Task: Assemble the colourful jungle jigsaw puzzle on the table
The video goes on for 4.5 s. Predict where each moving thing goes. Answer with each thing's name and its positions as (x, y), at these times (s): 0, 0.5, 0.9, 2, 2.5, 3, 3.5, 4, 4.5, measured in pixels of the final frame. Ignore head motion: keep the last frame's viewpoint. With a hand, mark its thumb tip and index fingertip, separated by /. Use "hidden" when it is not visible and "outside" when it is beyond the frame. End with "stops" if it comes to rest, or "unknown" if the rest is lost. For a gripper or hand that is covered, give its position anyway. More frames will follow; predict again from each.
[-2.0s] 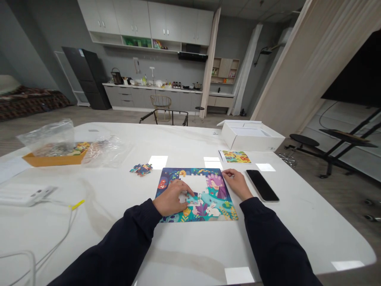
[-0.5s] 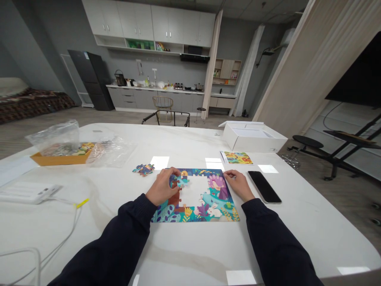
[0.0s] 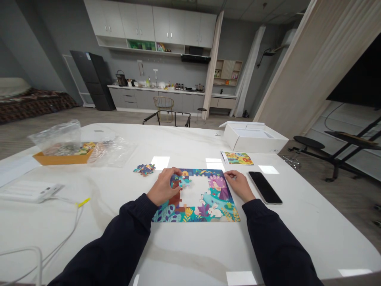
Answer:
teal and white jigsaw piece: (184, 182) (186, 183) (191, 191) (189, 188) (189, 188) (190, 188) (190, 188) (190, 188) (205, 180)
left hand: (177, 186)/(181, 177) (182, 189)/(183, 179) (186, 196)/(189, 186) (190, 191)/(190, 185) unknown

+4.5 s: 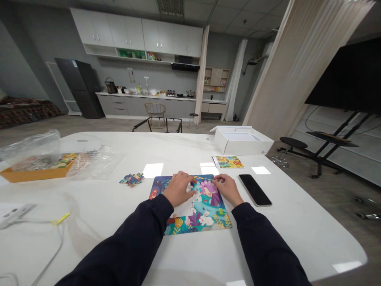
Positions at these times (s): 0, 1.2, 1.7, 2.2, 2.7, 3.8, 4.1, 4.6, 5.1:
teal and white jigsaw piece: (196, 187) (193, 192) (170, 178) (167, 185) (170, 187) (194, 187) stops
left hand: (194, 192)/(195, 186) (191, 197)/(194, 188) (165, 182)/(167, 172) (165, 189)/(165, 180) (166, 190)/(167, 181) (192, 191)/(195, 183) (193, 191)/(196, 180) (194, 191)/(195, 186) (194, 192)/(195, 186)

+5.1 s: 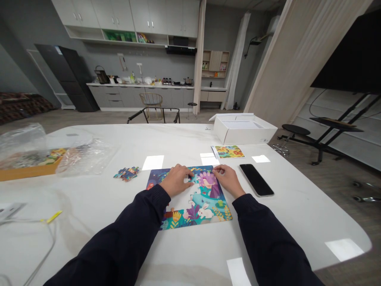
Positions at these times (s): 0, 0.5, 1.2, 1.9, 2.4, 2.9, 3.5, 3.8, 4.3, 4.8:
navy and orange jigsaw piece: hidden hidden hidden hidden hidden hidden (129, 172) (127, 173) (140, 169) (169, 173)
left hand: (192, 184)/(193, 178) (189, 183)/(193, 174) (189, 186)/(190, 176) (194, 192)/(195, 188) (194, 193)/(197, 190) (181, 175)/(183, 176) (120, 171)/(117, 167) (134, 176)/(130, 169) (141, 173)/(138, 165) (168, 180)/(165, 172)

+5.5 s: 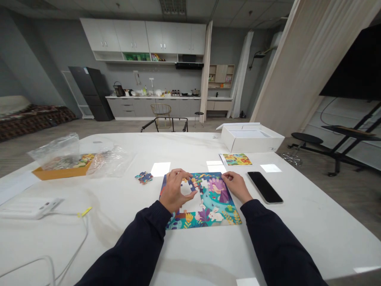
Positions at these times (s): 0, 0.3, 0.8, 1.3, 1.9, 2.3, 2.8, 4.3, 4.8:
navy and orange jigsaw piece: (193, 184) (182, 181) (184, 181) (188, 185) (195, 184) stops
left hand: (193, 189)/(189, 181) (179, 185)/(182, 178) (183, 185)/(183, 174) (185, 192)/(187, 179) (195, 187)/(196, 184) (195, 188)/(198, 187) (194, 192)/(198, 187) (141, 179)/(136, 173) (141, 178)/(134, 174)

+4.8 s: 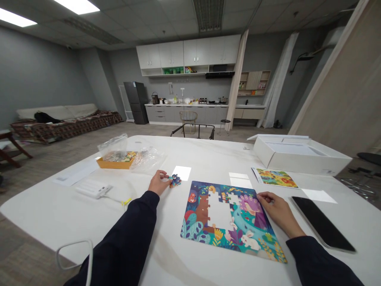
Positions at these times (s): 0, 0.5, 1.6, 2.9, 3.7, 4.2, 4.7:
dark blue and green jigsaw piece: (174, 180) (183, 171) (232, 200) (215, 196) (217, 208) (231, 203) (234, 202)
left hand: (171, 180)/(166, 175) (178, 176)/(174, 170) (228, 201)/(237, 201) (210, 199)/(219, 189) (212, 216)/(216, 205) (231, 207)/(229, 196) (237, 203)/(236, 197)

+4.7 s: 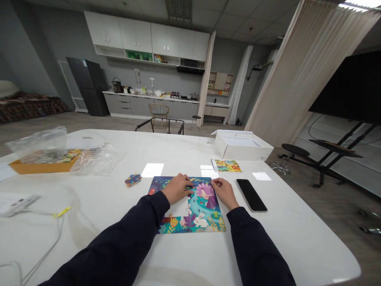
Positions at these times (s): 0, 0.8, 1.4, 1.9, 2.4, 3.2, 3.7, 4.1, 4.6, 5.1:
blue jigsaw piece: hidden hidden hidden (133, 179) (133, 178) (143, 176) (144, 177) (144, 177) (173, 189) (174, 189)
left hand: (194, 192)/(194, 187) (191, 190)/(193, 187) (162, 169)/(163, 165) (133, 186)/(131, 175) (132, 185)/(132, 176) (141, 181)/(139, 174) (142, 182)/(140, 174) (142, 182)/(140, 175) (172, 192)/(176, 189) (161, 183)/(164, 176)

